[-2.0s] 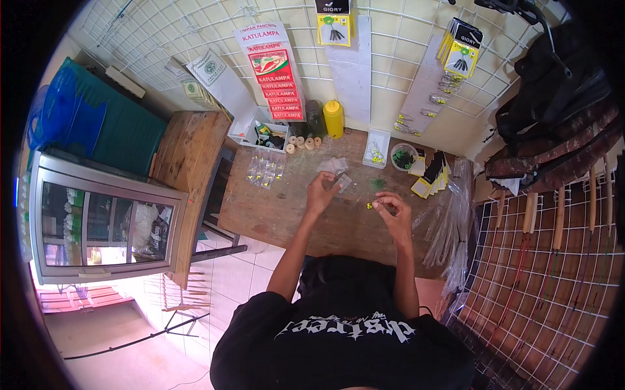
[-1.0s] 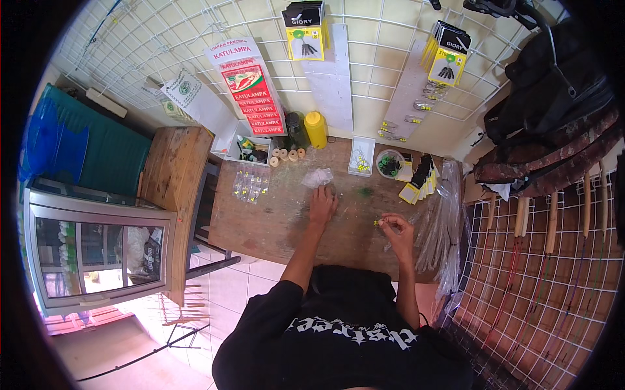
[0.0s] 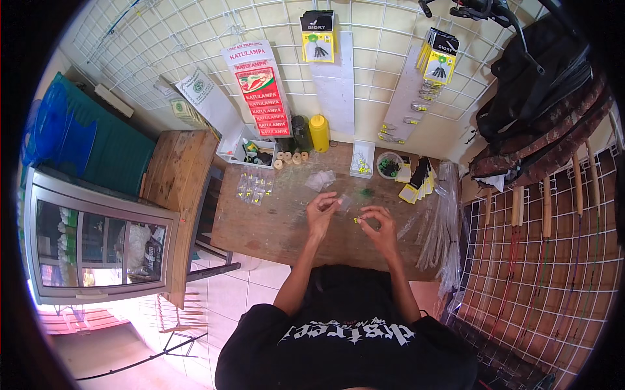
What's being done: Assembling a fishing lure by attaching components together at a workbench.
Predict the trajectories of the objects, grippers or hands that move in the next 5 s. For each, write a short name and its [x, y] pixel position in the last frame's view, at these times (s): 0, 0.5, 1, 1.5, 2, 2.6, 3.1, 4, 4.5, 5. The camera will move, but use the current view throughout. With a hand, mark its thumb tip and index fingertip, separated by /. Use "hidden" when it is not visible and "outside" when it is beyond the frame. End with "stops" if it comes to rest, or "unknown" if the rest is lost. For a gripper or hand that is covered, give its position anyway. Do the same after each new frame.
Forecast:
small clear zip bag: [344, 203] [338, 211] [340, 224] [335, 225] [339, 229] [340, 237] [329, 247] [329, 235] [326, 228] [325, 222]
small lure rig with yellow beads: [357, 220] [349, 227] hidden hidden hidden hidden hidden hidden [321, 247] [320, 252]
left hand: [339, 201]/[336, 197] [338, 212]/[338, 211] [341, 228]/[339, 227] [339, 233]/[336, 230] [338, 234]/[338, 230] [337, 241]/[336, 227] [328, 242]/[330, 226] [328, 238]/[337, 226] [325, 234]/[330, 222] [327, 229]/[330, 211]
right hand: [361, 223]/[363, 218] [351, 231]/[353, 226] [345, 248]/[344, 242] [347, 251]/[346, 246] [350, 250]/[350, 244] [345, 259]/[344, 251] [336, 259]/[333, 252] [332, 246]/[331, 239] [330, 249]/[327, 243] [328, 253]/[327, 247]

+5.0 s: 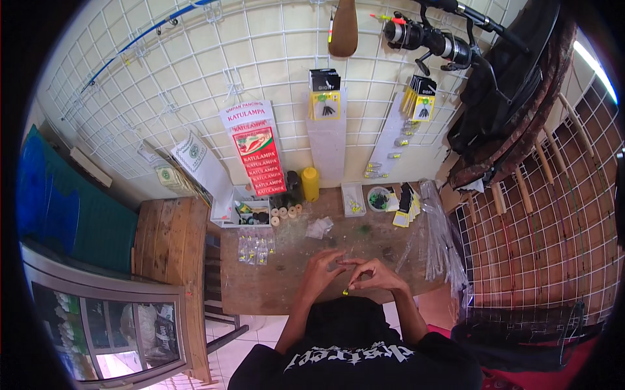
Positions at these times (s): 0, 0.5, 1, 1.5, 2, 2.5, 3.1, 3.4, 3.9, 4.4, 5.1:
small clear zip bag: [342, 263] [346, 262] [343, 253] [346, 252] [347, 248] [353, 247] [348, 249] stops
small lure rig with yellow beads: [346, 292] [349, 293] [359, 255] [353, 251] [348, 249] [345, 250] [341, 253] stops
left hand: [345, 270]/[343, 253] [347, 269]/[347, 254] [348, 264]/[347, 244] [356, 265]/[354, 241] [357, 257]/[351, 236] stops
right hand: [353, 289]/[351, 285] [357, 292]/[357, 288] [368, 259]/[367, 252] [363, 252]/[362, 244] [361, 249]/[361, 242] [362, 247]/[363, 242] [363, 250]/[361, 242] [367, 247]/[365, 236] [359, 259]/[358, 244] [363, 256]/[360, 242] [356, 261]/[355, 246]

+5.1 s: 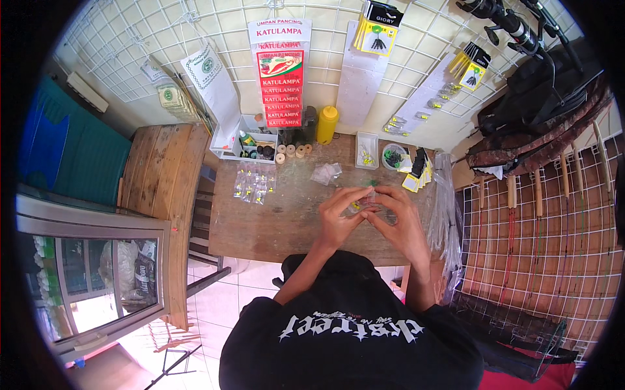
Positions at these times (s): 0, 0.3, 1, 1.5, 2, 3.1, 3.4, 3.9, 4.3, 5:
small clear zip bag: [363, 203] [370, 197] [373, 200] [370, 204] [365, 203] [260, 189] [260, 188] [264, 196] stops
small lure rig with yellow beads: [355, 206] [362, 200] [370, 204] [370, 208] [364, 207] [260, 191] [263, 194] [267, 199] stops
left hand: [372, 212]/[369, 188] [374, 212]/[373, 187] [365, 200]/[366, 192] [360, 199]/[360, 197] [360, 198]/[360, 195] [267, 188]/[263, 191] [266, 194]/[259, 190] [292, 204]/[286, 196] [315, 205]/[310, 194] [313, 220]/[309, 205]
right hand: [369, 215]/[371, 199] [374, 208]/[373, 197] [381, 202]/[390, 192] [375, 200]/[384, 190] [372, 199]/[386, 195] [298, 204]/[300, 197] [321, 214]/[321, 209] [361, 197]/[362, 193] [353, 178]/[354, 170] [321, 178]/[321, 168]

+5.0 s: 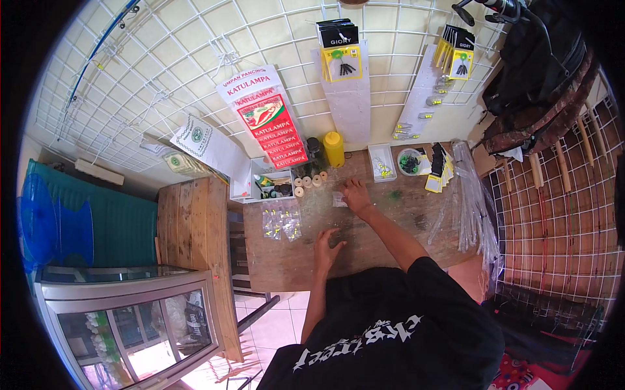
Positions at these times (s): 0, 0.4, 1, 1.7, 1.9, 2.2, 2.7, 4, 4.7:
small clear zip bag: hidden [336, 223] [357, 235] [368, 241] [371, 243] [372, 241] [371, 240] [339, 200] [336, 201]
left hand: [343, 243]/[336, 229] [339, 227]/[330, 218] [354, 235]/[351, 234] [366, 249]/[363, 238] [367, 250]/[364, 240] [369, 241]/[367, 236] [370, 238]/[367, 233] [350, 223]/[349, 215] [353, 234]/[349, 228]
right hand: [343, 199]/[341, 189] [340, 227]/[339, 221] [359, 231]/[362, 232] [369, 239]/[368, 236] [369, 242]/[370, 240] [367, 242]/[369, 238] [370, 241]/[374, 239] [382, 168]/[382, 166] [384, 168]/[383, 167]

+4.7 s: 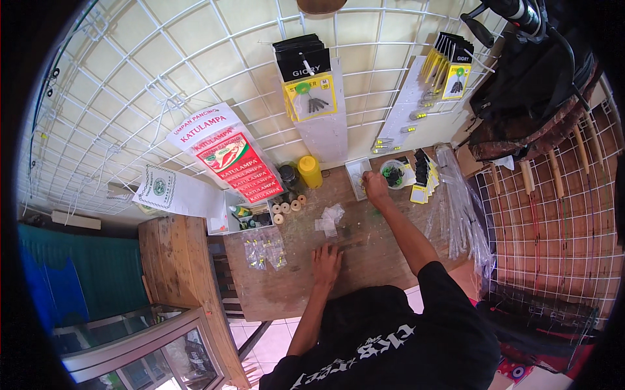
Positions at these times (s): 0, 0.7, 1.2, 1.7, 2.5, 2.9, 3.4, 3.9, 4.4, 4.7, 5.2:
small lure rig with yellow beads: hidden hidden hidden [375, 177] [367, 210] [374, 223] [377, 228] [382, 230] [375, 227] [372, 225] [371, 221]
left hand: [341, 253]/[336, 247] [341, 257]/[337, 252] [340, 257]/[336, 253] [343, 253]/[338, 249] [370, 216]/[368, 204] [377, 228]/[376, 219] [365, 229]/[362, 221] [375, 239]/[380, 229] [371, 233]/[370, 225] [367, 230]/[366, 223] [361, 227]/[361, 219]
right hand: [366, 179]/[365, 179] [363, 179]/[363, 177] [363, 180]/[362, 179] [365, 175]/[366, 171] [370, 211]/[367, 208] [377, 226]/[372, 223] [381, 229]/[377, 224] [384, 233]/[384, 226] [379, 230]/[379, 223] [377, 231]/[375, 223] [378, 223]/[375, 220]

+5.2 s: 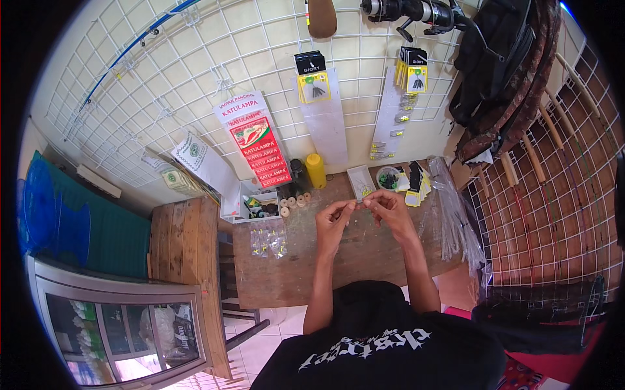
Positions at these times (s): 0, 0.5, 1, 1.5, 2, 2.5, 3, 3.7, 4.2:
small lure rig with yellow beads: [361, 202] [361, 203] [357, 205] [361, 209] [358, 205] [350, 203] stops
right hand: [366, 202]/[364, 201] [367, 204]/[367, 200] [360, 207]/[359, 207] [365, 211]/[363, 212] [363, 207]/[373, 209] [370, 202]/[373, 200] [360, 214]/[365, 209] [363, 212]/[366, 205] [360, 217]/[363, 209]

